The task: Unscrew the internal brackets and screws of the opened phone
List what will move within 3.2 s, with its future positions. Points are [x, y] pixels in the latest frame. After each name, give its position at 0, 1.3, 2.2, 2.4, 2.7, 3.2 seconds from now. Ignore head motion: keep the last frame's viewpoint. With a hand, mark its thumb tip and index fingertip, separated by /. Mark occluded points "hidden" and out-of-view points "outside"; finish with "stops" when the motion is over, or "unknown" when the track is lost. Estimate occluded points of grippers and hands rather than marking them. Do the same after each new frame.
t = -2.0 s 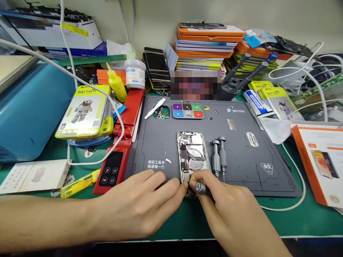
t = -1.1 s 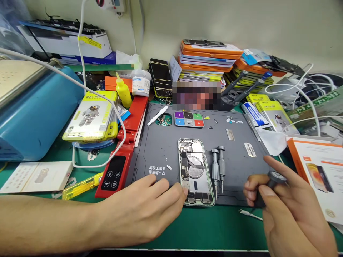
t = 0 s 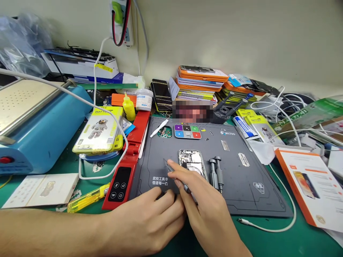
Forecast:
gray precision screwdriver: [180, 180] [213, 201] stops
left hand: [177, 220]/[179, 209] [184, 217]/[189, 206] [182, 214]/[188, 204] stops
right hand: [181, 185]/[167, 177] [222, 193]/[220, 175] stops

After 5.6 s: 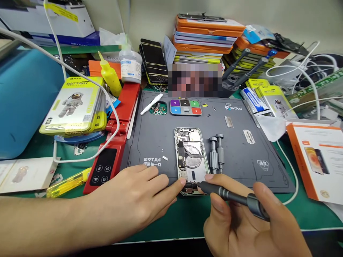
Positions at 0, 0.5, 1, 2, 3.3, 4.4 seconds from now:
gray precision screwdriver: [232, 196] [222, 189] [221, 188] [219, 187] [216, 189] [216, 191]
right hand: [210, 188]/[257, 177] [207, 178]/[235, 166] unknown

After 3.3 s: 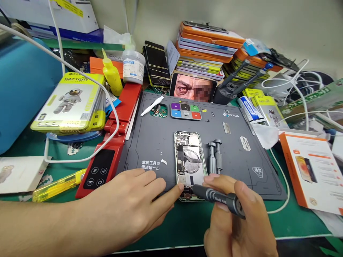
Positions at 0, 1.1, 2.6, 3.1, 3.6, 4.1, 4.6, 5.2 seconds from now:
left hand: [167, 202]/[182, 185] [168, 203]/[183, 184] [167, 205]/[184, 185] [170, 204]/[184, 187] [167, 205]/[184, 187] [164, 210]/[183, 191] [175, 239]/[174, 226] [182, 243]/[179, 237]
right hand: [219, 194]/[244, 187] [217, 194]/[247, 187] [216, 197]/[237, 188] [220, 200]/[238, 190] [218, 197]/[242, 192] [210, 197]/[242, 188] [204, 193]/[246, 191] [198, 192]/[234, 183]

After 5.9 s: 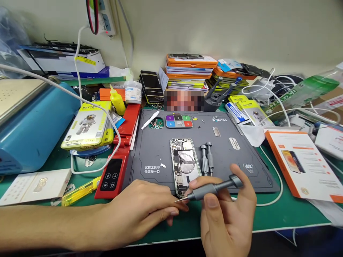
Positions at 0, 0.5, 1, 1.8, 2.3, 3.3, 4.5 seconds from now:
gray precision screwdriver: [210, 189] [206, 187] [206, 186] [204, 185] [202, 185] stops
left hand: [178, 211]/[188, 213] [176, 210]/[184, 215] [174, 209]/[172, 224] [174, 210]/[177, 221] [171, 212]/[176, 225] [172, 213]/[188, 216] [178, 216]/[188, 221]
right hand: [214, 188]/[234, 166] [211, 186]/[222, 162] [211, 185]/[221, 161] [208, 183]/[218, 158] [206, 183]/[215, 159] [206, 182]/[213, 159] [202, 182]/[210, 160]

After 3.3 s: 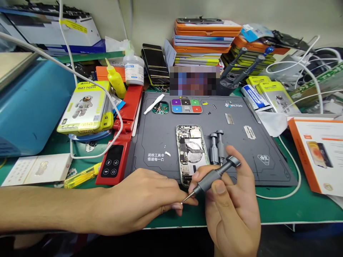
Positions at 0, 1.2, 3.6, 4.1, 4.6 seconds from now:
gray precision screwdriver: [212, 178] [212, 180] hidden [203, 180] [209, 184]
left hand: [179, 205]/[196, 208] [185, 210]/[196, 214] [184, 232]/[174, 221] [186, 232]/[180, 224] [161, 163]/[175, 156]

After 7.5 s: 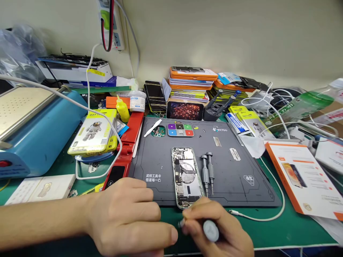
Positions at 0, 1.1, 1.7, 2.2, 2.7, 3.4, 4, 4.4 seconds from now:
gray precision screwdriver: hidden [194, 195] [254, 175] [214, 176] [180, 174] [198, 190] [196, 187] [198, 187]
left hand: [162, 239]/[163, 233] [162, 195]/[174, 187] [162, 194]/[176, 187] [164, 200]/[178, 183] [168, 200]/[175, 186] [172, 205]/[179, 187] [171, 198]/[178, 186] [171, 201]/[177, 185]

